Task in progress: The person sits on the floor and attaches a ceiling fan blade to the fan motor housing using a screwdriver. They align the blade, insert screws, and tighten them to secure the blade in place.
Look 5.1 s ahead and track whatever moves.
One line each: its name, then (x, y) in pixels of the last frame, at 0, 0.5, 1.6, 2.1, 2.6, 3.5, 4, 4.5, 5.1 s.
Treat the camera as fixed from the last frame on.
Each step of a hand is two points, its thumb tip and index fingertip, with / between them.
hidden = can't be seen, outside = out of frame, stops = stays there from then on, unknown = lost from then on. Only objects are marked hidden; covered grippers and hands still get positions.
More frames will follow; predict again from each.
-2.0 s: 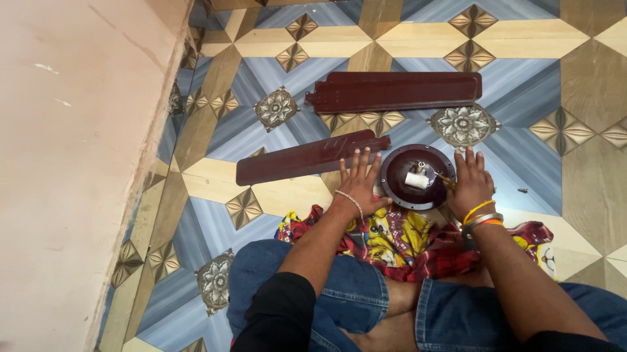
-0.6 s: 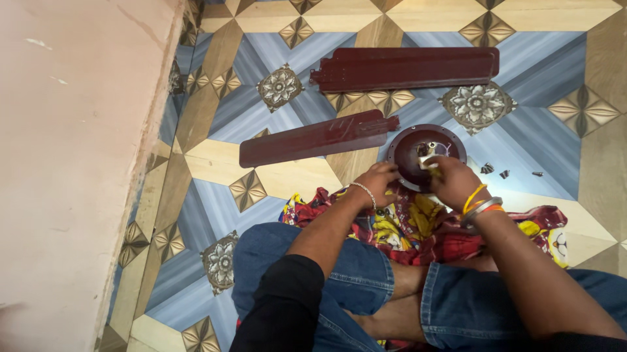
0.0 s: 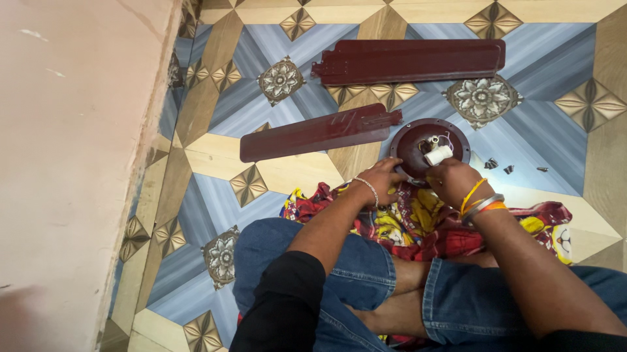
yellow-handled screwdriver: (421, 177) (415, 178) (417, 176) (415, 177) (412, 179) (421, 165) (442, 157) (449, 160) (450, 165)
left hand: (396, 200)/(406, 177) (396, 201)/(406, 179) (395, 206)/(406, 183) (393, 205)/(407, 183) (394, 205)/(405, 182) (413, 183)/(411, 170) (407, 183)/(408, 174) (405, 179)/(400, 172) (404, 178)/(400, 174)
right hand: (432, 182)/(428, 175) (421, 181)/(418, 171) (414, 178)/(412, 163) (422, 179)/(410, 165) (414, 186)/(406, 165) (417, 173)/(417, 155) (443, 154)/(444, 135) (447, 162)/(451, 146) (449, 168)/(446, 150)

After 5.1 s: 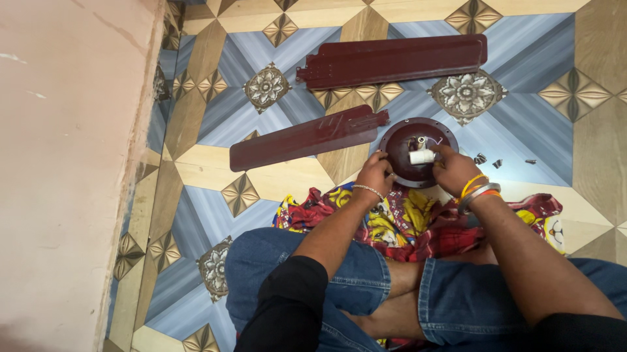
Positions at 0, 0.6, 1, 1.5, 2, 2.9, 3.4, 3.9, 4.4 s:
round maroon fan motor housing: (418, 153) (418, 152) (417, 153) (417, 152) (420, 150) (413, 156) (412, 154) (412, 153) (401, 151)
maroon fan blade: (307, 139) (307, 139) (307, 139) (307, 139) (307, 139) (299, 147) (300, 167) (299, 166) (289, 122)
left hand: (393, 177)/(389, 174) (389, 177)/(392, 172) (392, 180)/(387, 159) (392, 179)/(387, 157) (364, 164)/(365, 151) (318, 166)/(298, 124) (322, 179)/(303, 143) (321, 174)/(302, 141) (305, 137)/(300, 112)
right hand: (437, 165)/(433, 147) (440, 163)/(433, 147) (471, 167)/(469, 157) (454, 171)/(454, 170) (459, 167)/(454, 149) (455, 170)/(451, 142) (454, 169)/(450, 142) (451, 168)/(448, 142) (438, 167)/(437, 140)

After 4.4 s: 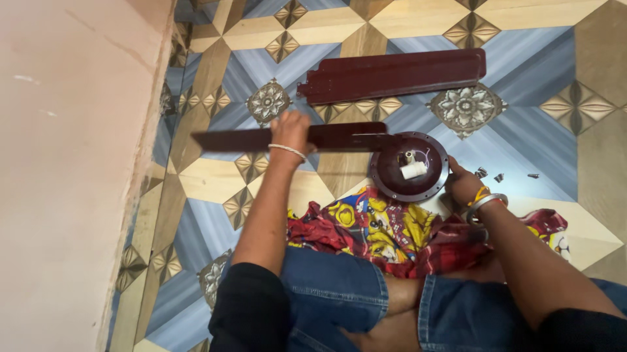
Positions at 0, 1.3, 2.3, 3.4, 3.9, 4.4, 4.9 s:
maroon fan blade: (296, 138) (545, 75) (573, 143) (544, 144) (528, 147) (571, 167) (565, 165)
yellow-handled screwdriver: hidden (491, 193) (507, 201) (486, 200) (475, 212) (497, 210) (498, 210)
left hand: (313, 151)/(308, 128) (416, 190)/(387, 154) (390, 194)/(397, 153) (415, 168)/(423, 167) (423, 168)/(421, 176) (419, 188)/(403, 143) (414, 204)/(407, 153)
right hand: (448, 184)/(447, 157) (499, 137)/(503, 129) (536, 156)/(548, 164) (524, 148)/(497, 156) (478, 165)/(480, 165) (521, 168)/(528, 176) (519, 171)/(533, 179)

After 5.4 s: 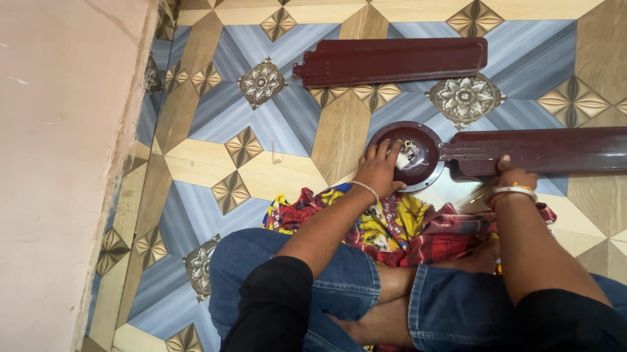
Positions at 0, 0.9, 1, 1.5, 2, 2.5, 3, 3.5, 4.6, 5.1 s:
maroon fan blade: (549, 152) (549, 151) (548, 150) (548, 150) (548, 151) (547, 152) (551, 150) (557, 146) (580, 129) (578, 130)
yellow-handled screwdriver: (482, 197) (483, 197) (482, 197) (483, 197) (483, 199) hidden hidden hidden (509, 185) (510, 186)
left hand: (404, 190)/(399, 141) (404, 189)/(398, 140) (404, 189)/(398, 140) (404, 189)/(398, 141) (401, 190)/(399, 141) (401, 191)/(399, 142) (400, 192)/(398, 139) (471, 183)/(471, 178) (477, 188)/(481, 188) (472, 196)/(473, 194)
right hand: (505, 156)/(518, 166) (505, 155)/(514, 170) (505, 154)/(515, 170) (504, 157)/(518, 166) (502, 158)/(513, 173) (523, 159)/(521, 183) (509, 183)/(519, 177) (521, 156)/(509, 171) (545, 139)/(546, 145) (546, 139)/(544, 146)

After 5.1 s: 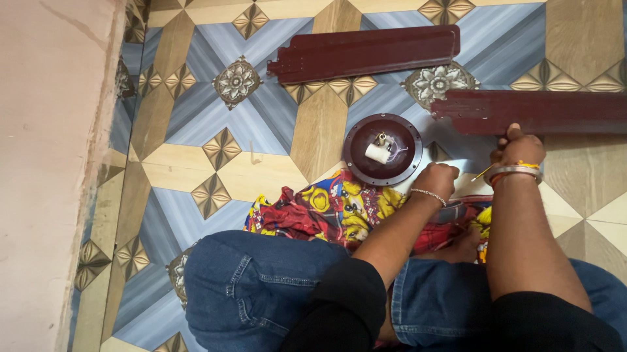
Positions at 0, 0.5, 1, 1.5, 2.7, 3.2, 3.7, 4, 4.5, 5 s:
maroon fan blade: (544, 112) (545, 114) (557, 111) (551, 109) (549, 114) (541, 117) (521, 123) (516, 121) (521, 122) (522, 126)
yellow-handled screwdriver: (484, 172) (484, 173) (488, 169) (484, 170) (480, 174) (478, 178) (474, 183) stops
bunch of small dark screws: hidden (451, 170) (444, 177) hidden hidden hidden (317, 167) hidden hidden hidden
left hand: (449, 184)/(450, 182) (452, 185)/(450, 179) (439, 161)/(444, 167) (444, 198)/(438, 185) (466, 178)/(466, 167) (483, 197)/(476, 191) (322, 149)/(319, 157) (339, 147)/(329, 157) (360, 175)/(354, 141) (356, 166)/(351, 136)
right hand: (515, 123)/(514, 131) (512, 126)/(512, 134) (523, 122)/(521, 128) (514, 124)/(515, 127) (511, 127)/(507, 135) (506, 132)/(499, 143) (496, 140)/(493, 148) (492, 135)/(495, 139) (495, 139)/(498, 143) (494, 146)/(500, 148)

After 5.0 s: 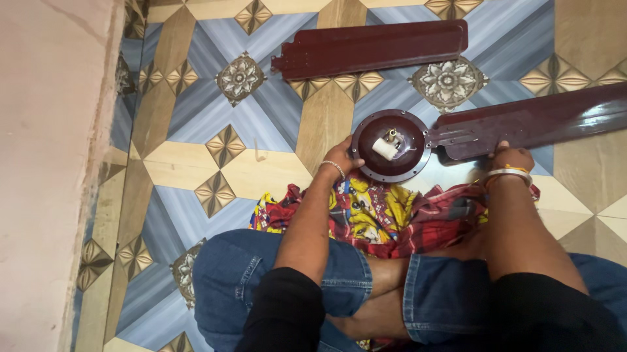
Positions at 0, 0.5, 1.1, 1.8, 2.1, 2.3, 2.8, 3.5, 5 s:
yellow-handled screwdriver: (479, 179) (479, 181) (478, 183) (477, 184) hidden hidden hidden (480, 153) (462, 144)
left hand: (364, 163)/(359, 133) (364, 164)/(361, 133) (363, 162)/(359, 132) (362, 159)/(350, 136) (347, 148)/(339, 150) (336, 154)/(334, 152) (330, 157)/(335, 152) (332, 153)/(336, 147) (422, 147)/(424, 146)
right hand: (503, 143)/(509, 145) (505, 143)/(511, 145) (503, 147)/(513, 148) (504, 143)/(495, 154) (510, 144)/(501, 154) (513, 145)/(500, 156) (542, 147)/(543, 151) (473, 136)/(490, 118) (452, 140)/(458, 126)

